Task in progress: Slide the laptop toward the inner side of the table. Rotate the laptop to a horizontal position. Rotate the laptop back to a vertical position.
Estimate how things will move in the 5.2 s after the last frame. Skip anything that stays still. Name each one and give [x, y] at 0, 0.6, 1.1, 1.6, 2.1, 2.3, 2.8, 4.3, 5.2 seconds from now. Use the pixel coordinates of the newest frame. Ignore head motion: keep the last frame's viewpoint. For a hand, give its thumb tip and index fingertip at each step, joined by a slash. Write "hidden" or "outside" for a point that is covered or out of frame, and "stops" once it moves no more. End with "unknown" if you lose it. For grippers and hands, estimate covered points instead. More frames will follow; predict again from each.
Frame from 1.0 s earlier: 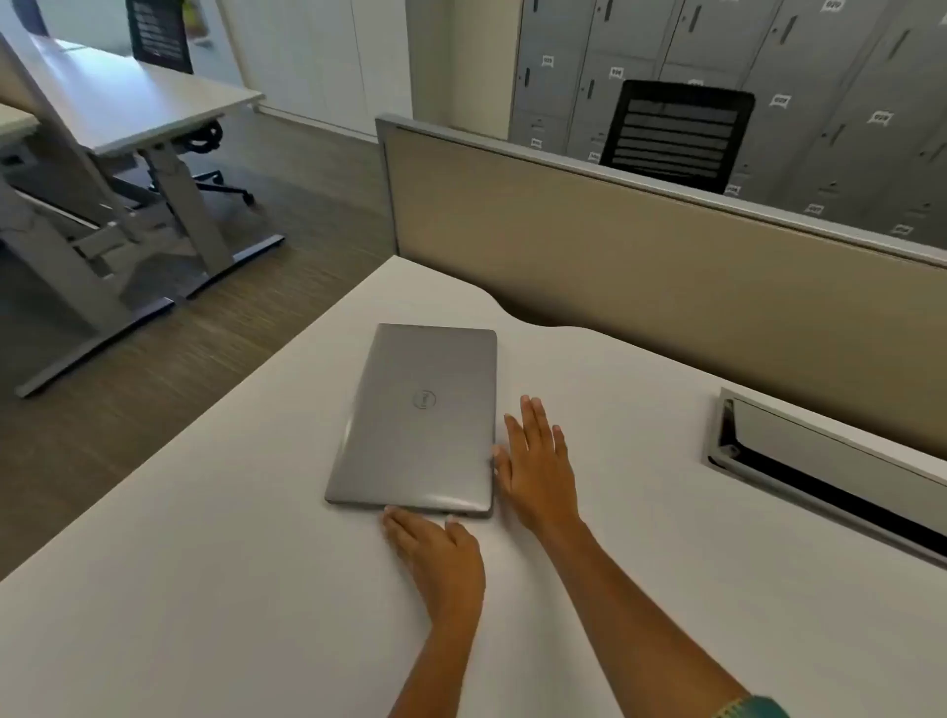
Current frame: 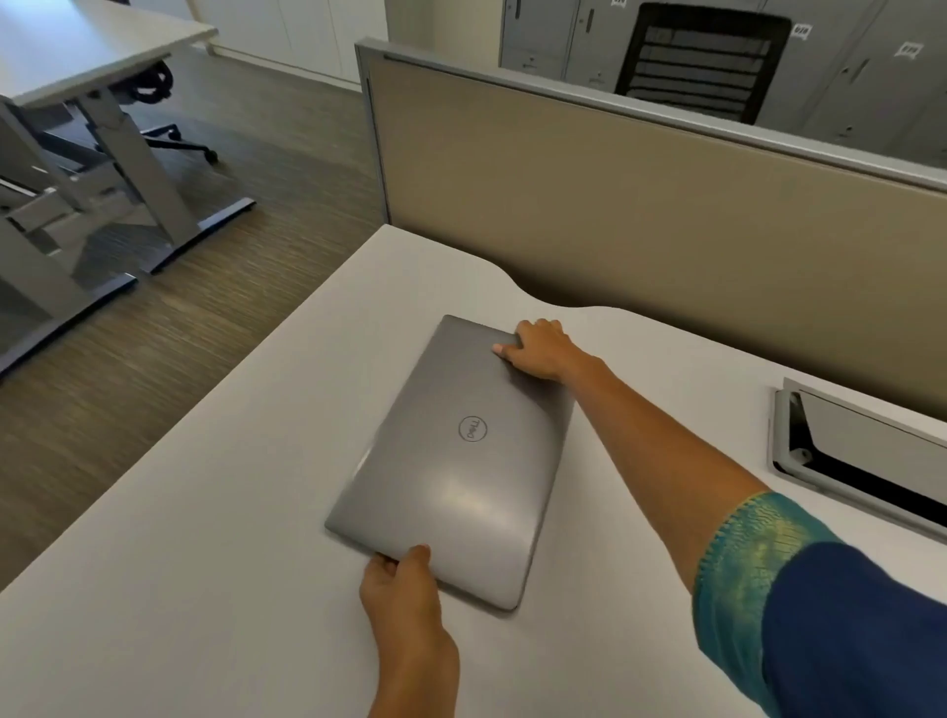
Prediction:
silver Dell laptop: [471, 432] [696, 622] outside outside outside outside outside outside outside
left hand: [427, 548]/[416, 532] [532, 641]/[552, 630] outside outside outside/[789, 671] outside/[873, 658] outside outside outside
right hand: [498, 345]/[524, 345] [795, 571]/[812, 591] outside outside outside outside outside outside outside

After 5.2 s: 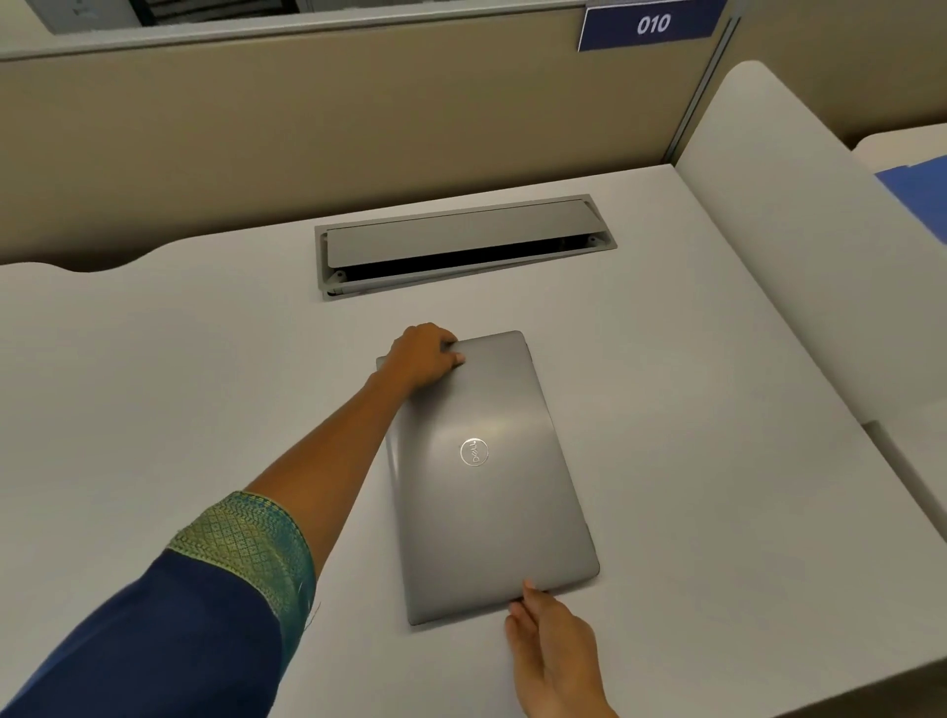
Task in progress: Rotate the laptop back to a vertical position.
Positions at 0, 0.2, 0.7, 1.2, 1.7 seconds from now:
silver Dell laptop: [475, 454] [472, 462] [486, 467] [492, 472] [494, 474]
left hand: [462, 355]/[451, 342] [435, 363]/[426, 353] [366, 435]/[362, 430] [369, 500]/[357, 495] [371, 499]/[358, 490]
right hand: [518, 586]/[510, 587] [541, 582]/[535, 579] [609, 491]/[605, 478] [600, 442]/[600, 426] [605, 440]/[610, 435]

